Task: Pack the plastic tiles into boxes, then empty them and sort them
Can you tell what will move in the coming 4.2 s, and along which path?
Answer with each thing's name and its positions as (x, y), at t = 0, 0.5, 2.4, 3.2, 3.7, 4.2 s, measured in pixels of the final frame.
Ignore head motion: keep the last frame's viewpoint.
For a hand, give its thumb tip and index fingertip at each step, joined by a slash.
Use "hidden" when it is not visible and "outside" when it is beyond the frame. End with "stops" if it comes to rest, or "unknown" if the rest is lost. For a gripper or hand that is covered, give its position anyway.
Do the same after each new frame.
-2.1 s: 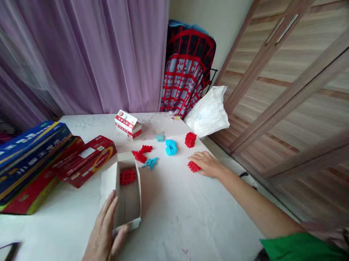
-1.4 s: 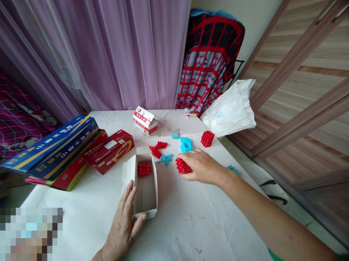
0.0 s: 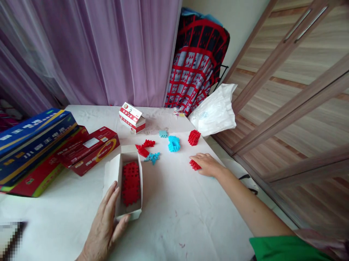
red plastic tile block: (195, 165) (167, 170) (131, 204) stops
red plastic tile block: (194, 138) (194, 138) (194, 137) (132, 168) stops
right hand: (202, 170)/(190, 159) (167, 177)/(162, 164) (192, 136)/(191, 128) (139, 164)/(130, 152) (194, 142)/(196, 133) (192, 141)/(194, 134)

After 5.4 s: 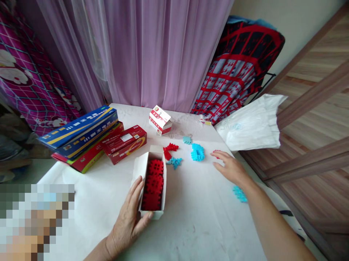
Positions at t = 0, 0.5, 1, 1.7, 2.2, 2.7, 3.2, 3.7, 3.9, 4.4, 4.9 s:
red plastic tile piece: (218, 154) (217, 152) (193, 163) (151, 201) (151, 201) (151, 201) (151, 201) hidden hidden hidden hidden
red plastic tile piece: (172, 147) (172, 147) (172, 147) (172, 147) (171, 147) (174, 148) (164, 154) (155, 170) (153, 178) (150, 197) (146, 198)
right hand: (214, 162)/(209, 155) (213, 155)/(219, 151) (193, 168)/(192, 154) (178, 175)/(171, 171) (176, 150)/(170, 140) (177, 152)/(173, 148) (167, 157)/(158, 152) (163, 170)/(151, 170) (158, 179)/(149, 179) (157, 190)/(144, 190) (146, 209)/(153, 206)

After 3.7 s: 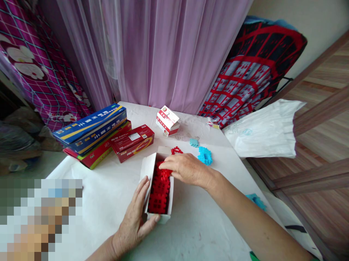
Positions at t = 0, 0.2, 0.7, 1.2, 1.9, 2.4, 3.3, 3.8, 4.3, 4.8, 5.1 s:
red plastic tile piece: (163, 172) (161, 179) (159, 200) (154, 200) (159, 203) (161, 201) hidden hidden hidden hidden hidden
small red plastic tile: (178, 150) (178, 150) (178, 150) (178, 150) (178, 150) (178, 149) (167, 171) (165, 173) (164, 172) hidden hidden
left hand: (156, 213)/(148, 184) (156, 214)/(148, 183) (156, 214)/(148, 183) (155, 215)/(148, 184) (146, 214)/(152, 202) (151, 199)/(158, 195) (141, 197)/(144, 186) (133, 199)/(128, 178) (123, 200)/(118, 180) (137, 205)/(128, 177) (141, 223)/(117, 184)
right hand: (172, 172)/(160, 171) (167, 181)/(156, 181) (166, 193)/(153, 192) (155, 212)/(161, 209) (189, 151)/(186, 147) (179, 152)/(177, 146) (180, 169)/(177, 170) (173, 170)/(169, 174) (178, 176)/(170, 174) (183, 178)/(175, 171) (180, 153)/(176, 146)

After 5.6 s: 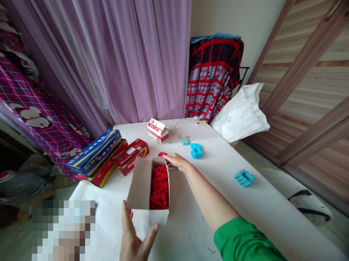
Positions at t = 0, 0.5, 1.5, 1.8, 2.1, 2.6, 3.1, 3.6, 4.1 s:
red cardboard box with white interior: (154, 188) (152, 204) (152, 205) (153, 205) (152, 205) (152, 203) (151, 199) stops
left hand: (150, 220)/(121, 204) (123, 194)/(117, 179) (135, 230)/(134, 214) (134, 229)/(134, 215) (133, 229)/(134, 214) (134, 227)/(135, 212) (134, 223)/(137, 208) stops
right hand: (161, 156)/(162, 161) (182, 185)/(176, 187) (178, 195)/(173, 189) (177, 193)/(174, 190) (178, 193)/(173, 190) (176, 192)/(174, 192) (175, 192)/(172, 191) (151, 203)/(152, 201) (154, 202)/(159, 203)

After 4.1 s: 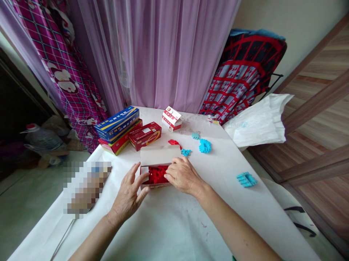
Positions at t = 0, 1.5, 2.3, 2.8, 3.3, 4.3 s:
left hand: (146, 187)/(148, 176) (142, 173)/(141, 160) (144, 174)/(143, 156) (132, 154)/(132, 151) (143, 147)/(140, 148) (139, 180)/(143, 177)
right hand: (164, 175)/(167, 178) (183, 168)/(178, 163) (185, 151)/(181, 148) (187, 145)/(184, 144) (180, 147)/(178, 147) (187, 172)/(181, 166)

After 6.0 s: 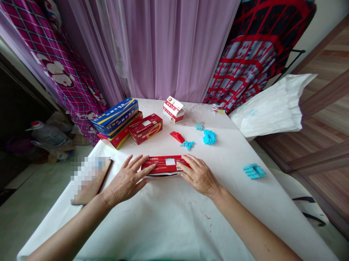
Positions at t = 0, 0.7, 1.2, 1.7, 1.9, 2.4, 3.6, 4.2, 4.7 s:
red cardboard box with white interior: (164, 166) (169, 165) (170, 164) (168, 164) (171, 148) (191, 122) (185, 123) stops
small white and red carton: (174, 109) (174, 109) (174, 109) (174, 109) (174, 109) (174, 109) (177, 109) (171, 85) (164, 149)
left hand: (145, 177)/(156, 165) (160, 175)/(167, 161) (159, 173)/(167, 163) (156, 170)/(162, 152) (162, 152)/(165, 136) (185, 124)/(184, 113) (185, 104)/(181, 99) (173, 56)/(168, 59) (165, 111)/(158, 116)
right hand: (182, 173)/(177, 164) (178, 168)/(173, 159) (179, 173)/(174, 160) (201, 168)/(199, 157) (205, 168)/(202, 158) (208, 167)/(207, 158) (203, 169)/(203, 159) (202, 168)/(200, 161) (210, 168)/(203, 163)

